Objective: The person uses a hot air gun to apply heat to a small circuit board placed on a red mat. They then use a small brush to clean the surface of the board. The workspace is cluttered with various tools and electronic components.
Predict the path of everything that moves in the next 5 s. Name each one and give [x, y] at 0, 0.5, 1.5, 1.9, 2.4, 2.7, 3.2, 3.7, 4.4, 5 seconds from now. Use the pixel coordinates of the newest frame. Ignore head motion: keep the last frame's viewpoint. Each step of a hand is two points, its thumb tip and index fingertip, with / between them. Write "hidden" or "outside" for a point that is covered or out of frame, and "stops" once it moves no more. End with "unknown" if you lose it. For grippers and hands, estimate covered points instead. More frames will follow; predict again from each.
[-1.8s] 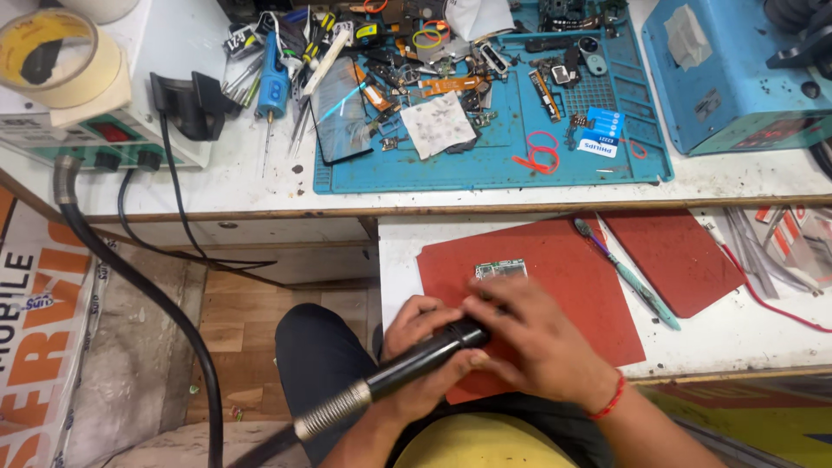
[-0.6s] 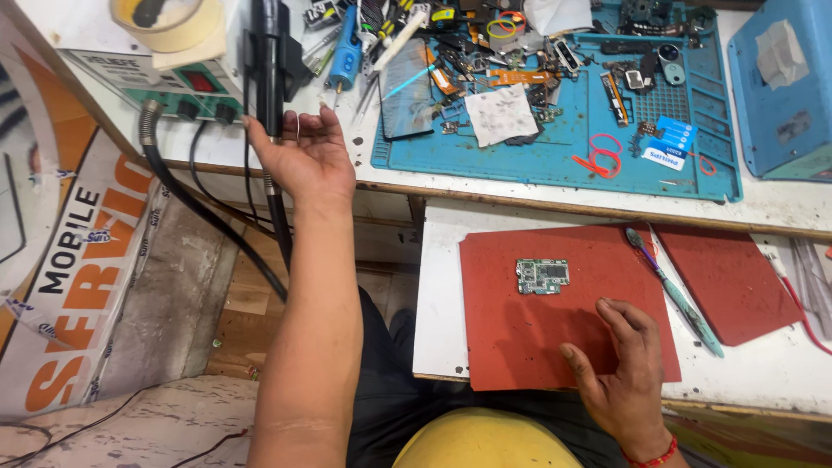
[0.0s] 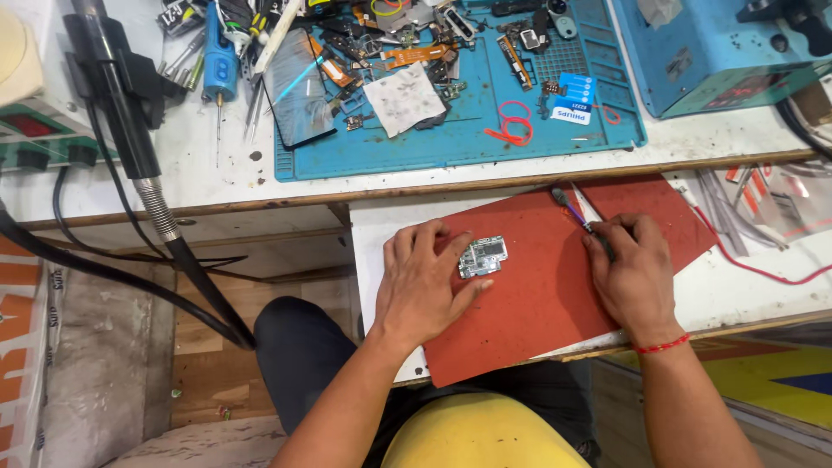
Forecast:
teal and purple toothbrush: [597, 238] [516, 270] [496, 277] [501, 301] [499, 280] [483, 276] [494, 297] [501, 292] [503, 288] [495, 290]
small green circuit board: [482, 257] [471, 261] stops
left hand: [486, 286]/[464, 238] [472, 296]/[445, 260] [466, 294]/[442, 262] [464, 295]/[442, 263] [466, 296]/[443, 262] [464, 297]/[442, 254] [463, 292]/[440, 259] [460, 292]/[438, 259] [461, 290]/[433, 249] [464, 291]/[438, 250]
right hand: [592, 236]/[600, 224] [543, 294]/[511, 251] [518, 299]/[481, 262] [523, 322]/[482, 282] [519, 303]/[485, 264] [511, 300]/[470, 260] [518, 320]/[475, 281] [519, 315]/[480, 272] [518, 310]/[482, 268] [515, 308]/[472, 261]

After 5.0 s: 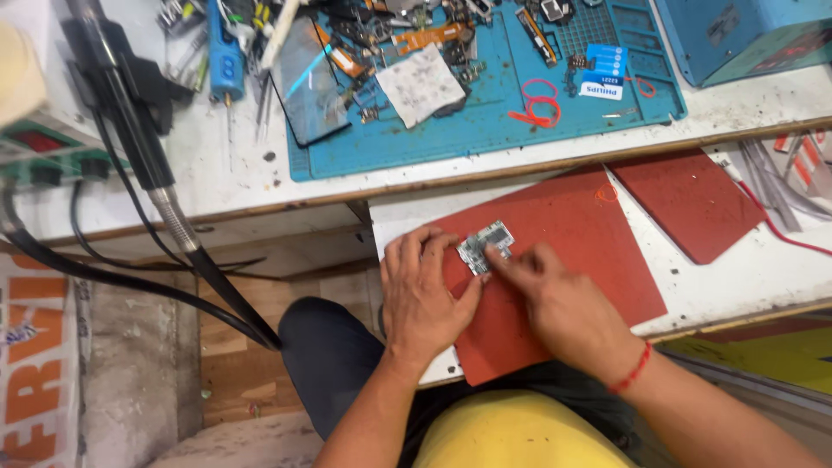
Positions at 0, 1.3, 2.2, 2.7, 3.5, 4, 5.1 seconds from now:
teal and purple toothbrush: [512, 273] [506, 254] [519, 242] [515, 253] [509, 272] [507, 270] [520, 274]
right hand: [535, 290]/[486, 245] [531, 274]/[490, 234] [538, 263]/[502, 224] [534, 271]/[494, 231] [527, 290]/[486, 244] [526, 293]/[481, 248] [535, 297]/[496, 252]

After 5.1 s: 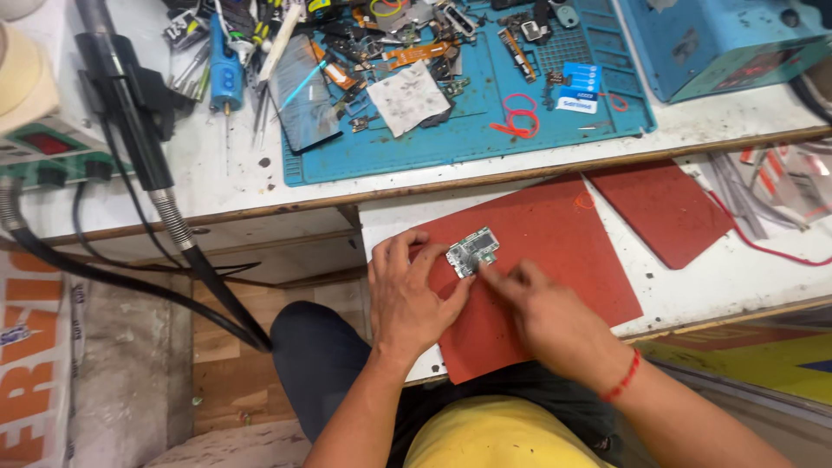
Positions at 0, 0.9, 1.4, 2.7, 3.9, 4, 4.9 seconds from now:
teal and purple toothbrush: [504, 286] [508, 266] [505, 280] [505, 272] [504, 290] [501, 283] hidden
small green circuit board: [472, 252] [473, 252] [474, 251] [472, 252] [454, 273] stops
left hand: [464, 282]/[443, 250] [466, 282]/[447, 251] [467, 281]/[446, 250] [469, 282]/[448, 251] [442, 406]/[415, 368] [444, 410]/[419, 369] [481, 322]/[465, 267]
right hand: [520, 308]/[481, 264] [525, 287]/[493, 244] [522, 304]/[483, 260] [524, 292]/[488, 252] [502, 294]/[483, 267] [501, 294]/[481, 268] [501, 274]/[480, 247]

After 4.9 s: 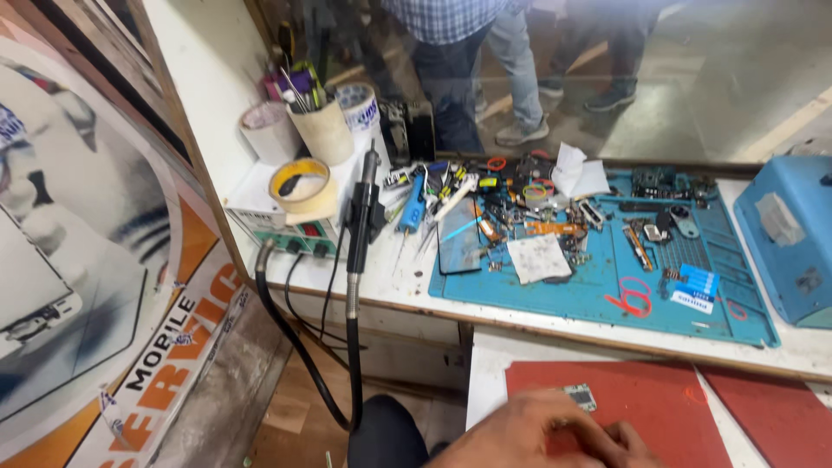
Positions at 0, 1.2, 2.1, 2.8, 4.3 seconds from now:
teal and purple toothbrush: hidden [601, 447] [612, 431] [594, 420] [619, 420]
small green circuit board: [576, 399] [594, 405] [597, 401] [591, 399] [587, 405]
left hand: [587, 466]/[578, 409] [571, 432]/[553, 390] [573, 431]/[553, 389] [569, 434]/[552, 388] [563, 434]/[550, 386]
right hand: [595, 446]/[579, 407] [627, 463]/[593, 402] [632, 449]/[597, 383] [610, 449]/[582, 392] [630, 457]/[602, 397]

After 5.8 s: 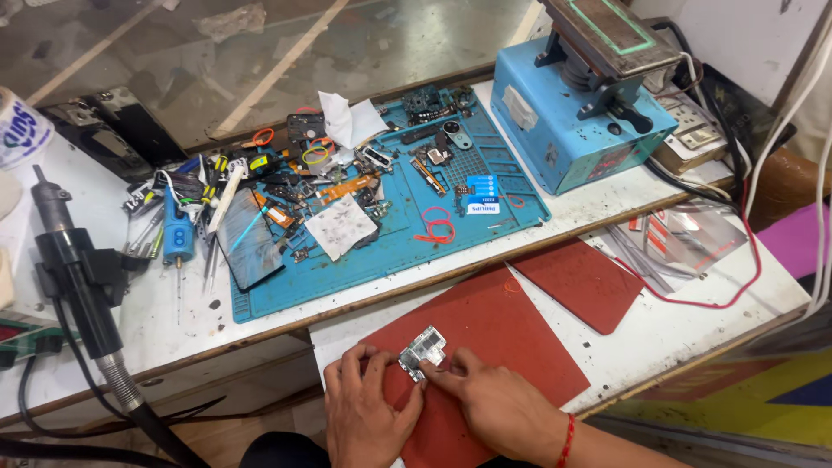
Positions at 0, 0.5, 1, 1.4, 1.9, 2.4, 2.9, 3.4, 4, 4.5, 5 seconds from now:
teal and purple toothbrush: [445, 380] [449, 381] [464, 370] [457, 379] [470, 378] [448, 380] [449, 383] [453, 364] [446, 372] [444, 369] [433, 373]
right hand: [471, 386]/[428, 351] [472, 386]/[435, 356] [477, 379]/[438, 337] [475, 396]/[436, 358] [485, 388]/[445, 345] [463, 386]/[423, 354] [472, 388]/[429, 353] [468, 373]/[431, 333] [461, 380]/[427, 345] [463, 375]/[425, 340] [452, 391]/[412, 356]

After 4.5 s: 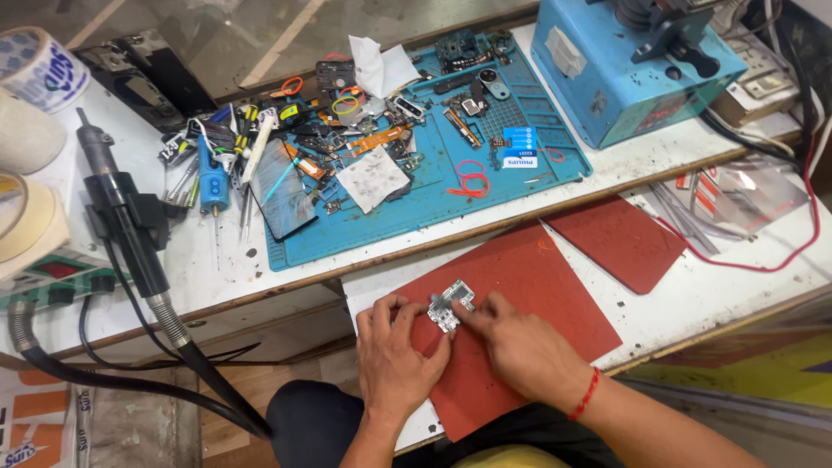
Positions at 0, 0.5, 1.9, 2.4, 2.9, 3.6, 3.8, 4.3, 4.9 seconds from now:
teal and purple toothbrush: [476, 322] [465, 326] [488, 333] [491, 321] [494, 315] [499, 350] [488, 331] [493, 335] [513, 354]
small green circuit board: [450, 306] [452, 307] [453, 310] [457, 310] [454, 310] [457, 312] [455, 309] [459, 306] [471, 353]
left hand: [447, 339]/[422, 312] [447, 341]/[419, 307] [451, 338]/[429, 309] [452, 341]/[430, 312] [451, 346]/[429, 315] [452, 348]/[421, 304] [453, 342]/[430, 305] [456, 342]/[434, 311] [472, 387]/[446, 349]
right hand: [496, 328]/[458, 294] [484, 343]/[445, 308] [504, 344]/[469, 308] [511, 334]/[475, 299] [508, 344]/[469, 309] [506, 356]/[464, 317] [505, 340]/[468, 305] [520, 350]/[474, 312] [523, 374]/[493, 335]

